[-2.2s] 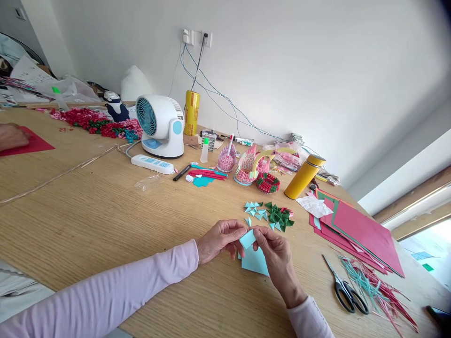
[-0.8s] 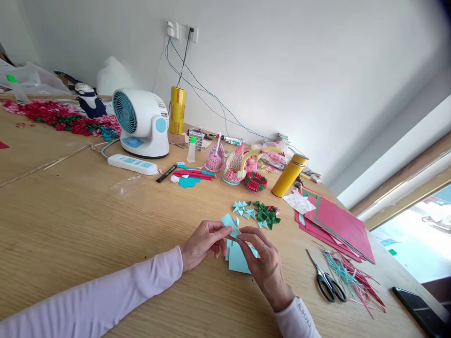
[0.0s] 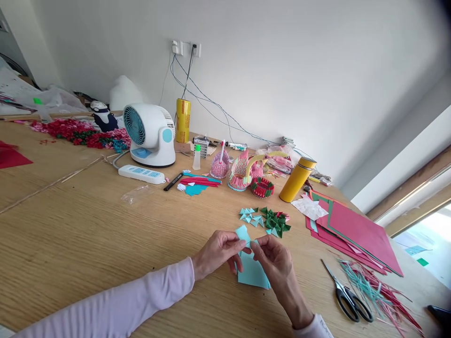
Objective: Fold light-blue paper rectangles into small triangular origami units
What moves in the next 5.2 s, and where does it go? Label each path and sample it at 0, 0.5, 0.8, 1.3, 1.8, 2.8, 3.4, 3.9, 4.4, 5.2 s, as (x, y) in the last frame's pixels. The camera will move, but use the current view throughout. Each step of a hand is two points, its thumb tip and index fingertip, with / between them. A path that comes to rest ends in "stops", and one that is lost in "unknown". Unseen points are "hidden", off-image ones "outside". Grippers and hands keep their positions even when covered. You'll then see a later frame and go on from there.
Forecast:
small light-blue paper piece: (244, 238) (247, 233) (252, 230) (253, 246) (250, 253) (250, 253) (250, 252) (249, 241) stops
left hand: (251, 242)/(250, 253) (252, 241)/(251, 244) (253, 238)/(251, 241) (253, 245)/(250, 250) (251, 244)/(249, 251) (250, 247)/(249, 249) (250, 245)/(249, 242) (248, 237)/(245, 235) (250, 247)/(252, 245) (252, 248)/(246, 249)
right hand: (251, 241)/(253, 248) (252, 242)/(254, 249) (254, 240)/(257, 247) (255, 246)/(253, 245) (257, 254)/(250, 252) (253, 245)/(253, 248) (253, 246)/(250, 248) (248, 246)/(249, 244) (254, 241)/(251, 245) (251, 244)/(250, 245)

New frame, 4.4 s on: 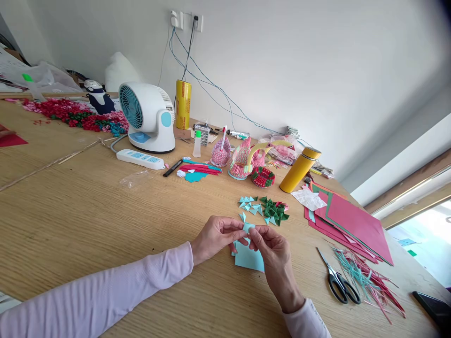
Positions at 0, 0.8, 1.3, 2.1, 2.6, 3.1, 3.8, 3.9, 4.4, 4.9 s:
left hand: (248, 235)/(249, 233) (250, 235)/(243, 236) (246, 228)/(246, 233) (243, 225)/(241, 225) (247, 231)/(245, 232) (247, 232)/(245, 230) (251, 235)/(248, 239) (252, 236)/(249, 241) (252, 237)/(248, 242) (250, 236)/(245, 238)
right hand: (251, 229)/(249, 233) (249, 231)/(248, 233) (255, 235)/(249, 236) (254, 232)/(250, 235) (251, 230)/(252, 236) (250, 233)/(251, 220) (250, 235)/(245, 233) (251, 235)/(246, 236) stops

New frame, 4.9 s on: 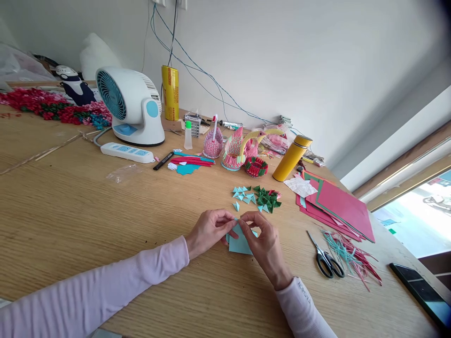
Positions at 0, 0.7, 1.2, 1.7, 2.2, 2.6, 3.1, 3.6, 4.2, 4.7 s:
right hand: (242, 221)/(240, 224) (243, 227)/(235, 225) (243, 218)/(241, 222) (241, 222)/(240, 228) (241, 222)/(244, 213) (240, 223)/(241, 222) (243, 225)/(241, 227) (242, 221)/(241, 216) (244, 228)/(239, 225) (242, 230)/(237, 228)

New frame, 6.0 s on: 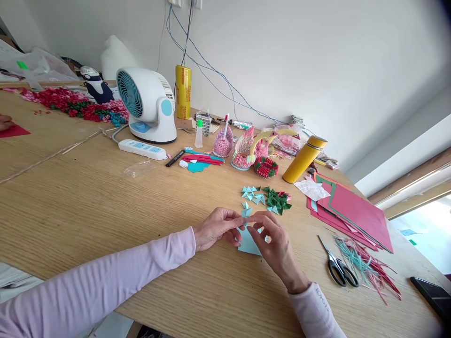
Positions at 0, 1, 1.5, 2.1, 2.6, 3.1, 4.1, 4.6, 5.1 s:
small light-blue paper piece: (246, 216) (246, 220) (245, 216) (246, 220) (247, 222) stops
right hand: (252, 227)/(248, 221) (248, 226)/(250, 225) (249, 222)/(256, 208) (251, 219)/(251, 214) (250, 219)/(249, 219) (253, 220)/(251, 219) (253, 224)/(252, 224) (250, 224)/(257, 213) (249, 223)/(255, 216)

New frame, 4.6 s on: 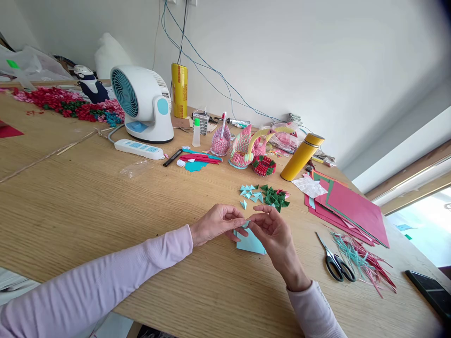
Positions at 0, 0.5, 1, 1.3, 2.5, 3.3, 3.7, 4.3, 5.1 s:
left hand: (251, 222)/(246, 225) (248, 223)/(247, 224) (240, 224)/(247, 227) (246, 224)/(245, 215) (249, 226)/(248, 228) (251, 224)/(248, 228) (252, 226)/(252, 231) (250, 218)/(242, 224) (246, 216)/(244, 217)
right hand: (248, 222)/(255, 211) (248, 221)/(253, 214) (250, 220)/(253, 215) (250, 219)/(255, 216) (250, 221)/(250, 216) (249, 219)/(246, 218) (245, 220)/(245, 222) (244, 222)/(245, 229) (248, 217)/(245, 223)

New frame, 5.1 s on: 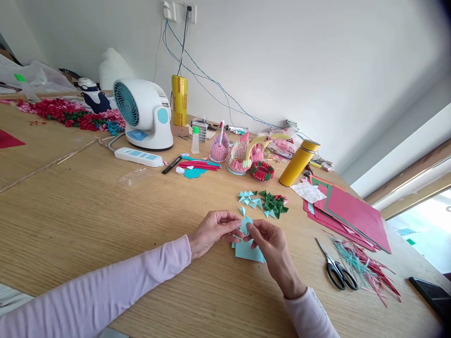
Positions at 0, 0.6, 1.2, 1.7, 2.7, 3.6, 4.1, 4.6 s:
left hand: (244, 223)/(242, 224) (244, 222)/(242, 223) (243, 228)/(243, 228) (240, 228)/(245, 224) (243, 224)/(250, 231) (248, 225)/(254, 226) stops

